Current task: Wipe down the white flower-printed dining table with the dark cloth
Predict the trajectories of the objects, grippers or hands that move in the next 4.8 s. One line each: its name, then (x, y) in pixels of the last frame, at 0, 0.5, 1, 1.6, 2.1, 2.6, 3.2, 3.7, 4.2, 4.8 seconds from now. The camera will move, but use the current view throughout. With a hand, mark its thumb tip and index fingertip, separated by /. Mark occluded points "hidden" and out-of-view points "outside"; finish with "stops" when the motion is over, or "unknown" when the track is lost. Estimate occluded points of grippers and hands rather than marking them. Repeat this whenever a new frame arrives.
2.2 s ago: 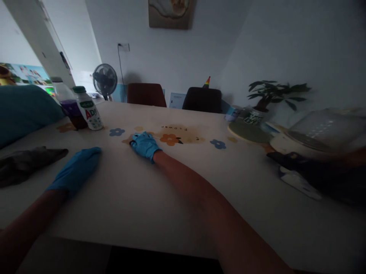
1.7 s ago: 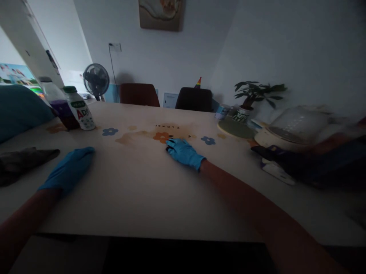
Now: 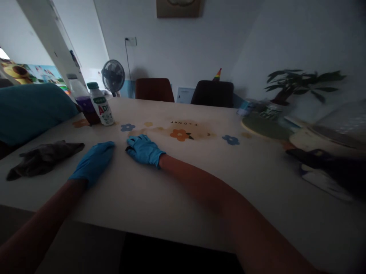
small dark wiping cloth: (135, 149) (187, 168) (224, 161) (170, 139) (159, 136) (203, 139) (223, 150) (164, 145) (132, 138) (138, 157)
right hand: (126, 150)/(128, 142) (179, 170)/(173, 157) (216, 160)/(212, 149) (163, 138)/(163, 133) (152, 134)/(153, 129) (196, 136)/(194, 133) (216, 148)/(209, 145) (157, 145)/(155, 136) (125, 137)/(127, 129) (128, 160)/(125, 153)

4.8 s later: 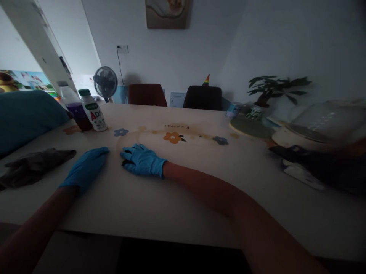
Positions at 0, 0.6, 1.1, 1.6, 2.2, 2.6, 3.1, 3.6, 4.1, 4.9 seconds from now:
small dark wiping cloth: (132, 161) (188, 174) (168, 166) (122, 158) (135, 162) (187, 168) (201, 163) (147, 149) (131, 145) (216, 150)
right hand: (122, 165)/(118, 158) (180, 180)/(171, 165) (158, 172)/(153, 159) (114, 163)/(110, 153) (126, 167)/(124, 157) (180, 173)/(172, 160) (193, 166)/(186, 154) (139, 151)/(138, 143) (122, 148)/(124, 139) (209, 149)/(203, 144)

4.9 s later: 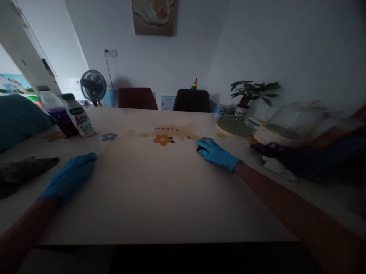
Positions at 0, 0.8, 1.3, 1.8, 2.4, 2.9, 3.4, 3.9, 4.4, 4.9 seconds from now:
small dark wiping cloth: (204, 150) (152, 157) (133, 154) (164, 163) (202, 167) (195, 149) (191, 143) (192, 152) (194, 161) (175, 160)
right hand: (197, 150)/(192, 145) (145, 160)/(141, 151) (124, 158)/(122, 149) (157, 169)/(151, 158) (198, 171)/(190, 159) (189, 148)/(186, 143) (183, 140)/(183, 138) (186, 152)/(183, 146) (188, 164)/(182, 154) (169, 163)/(164, 153)

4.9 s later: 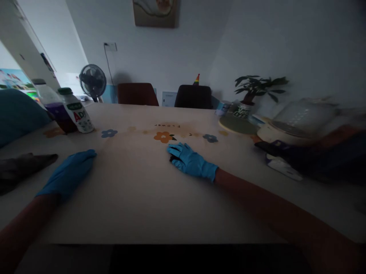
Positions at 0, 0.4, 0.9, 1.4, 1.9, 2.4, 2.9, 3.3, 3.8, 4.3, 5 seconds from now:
small dark wiping cloth: (177, 158) (157, 153) (150, 151) (161, 163) (164, 166) (150, 159) (139, 150) (142, 154) (171, 168) (158, 164) (97, 155)
right hand: (170, 161)/(165, 151) (150, 155)/(146, 148) (141, 154)/(139, 145) (153, 169)/(148, 158) (156, 172)/(149, 161) (143, 162)/(139, 153) (131, 153)/(131, 144) (134, 158)/(132, 148) (164, 174)/(156, 162) (152, 169)/(145, 158) (85, 161)/(84, 150)

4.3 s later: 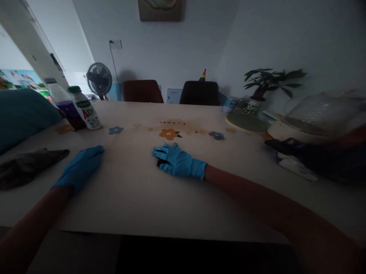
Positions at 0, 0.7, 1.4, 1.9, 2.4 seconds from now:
small dark wiping cloth: (164, 161) (105, 152) (147, 147) (189, 154) (192, 155)
left hand: (97, 154)/(101, 149) (95, 151)/(101, 144) (94, 151)/(94, 145) (100, 150)/(101, 143) (197, 160)/(199, 151)
right hand: (158, 166)/(150, 155) (94, 157)/(93, 147) (138, 150)/(142, 144) (211, 147)/(203, 138) (274, 147)/(260, 169)

